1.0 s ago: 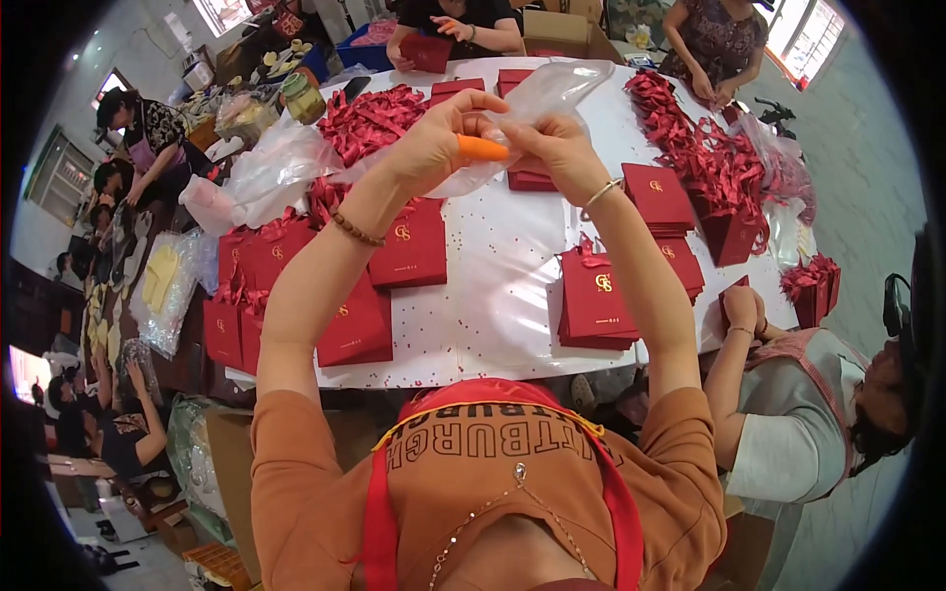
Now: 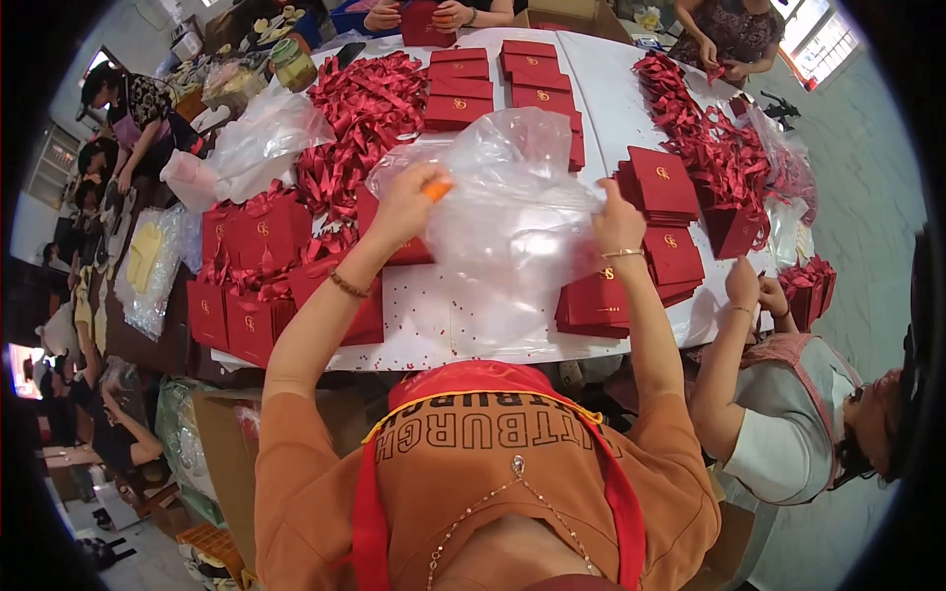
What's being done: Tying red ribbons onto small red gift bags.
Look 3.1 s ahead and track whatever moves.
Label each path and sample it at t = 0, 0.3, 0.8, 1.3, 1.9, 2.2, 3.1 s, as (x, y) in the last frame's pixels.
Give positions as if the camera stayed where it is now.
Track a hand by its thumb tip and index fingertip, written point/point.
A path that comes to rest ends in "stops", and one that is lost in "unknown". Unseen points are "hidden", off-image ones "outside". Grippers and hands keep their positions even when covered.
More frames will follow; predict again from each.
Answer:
large clear plastic bag: (500, 199) (485, 205) (554, 214) (492, 196) (476, 236) (462, 230) (448, 275)
left hand: (451, 188)/(454, 186) (571, 252)/(579, 236) (532, 268)/(550, 246) (422, 131)/(447, 79) (434, 181)/(459, 136) (470, 260)/(472, 259) (462, 304)/(461, 301)
right hand: (574, 216)/(579, 193) (543, 247)/(523, 229) (546, 218)/(555, 201) (490, 281)/(483, 275) (534, 199)/(508, 155) (511, 208)/(504, 195) (499, 243)/(485, 232)

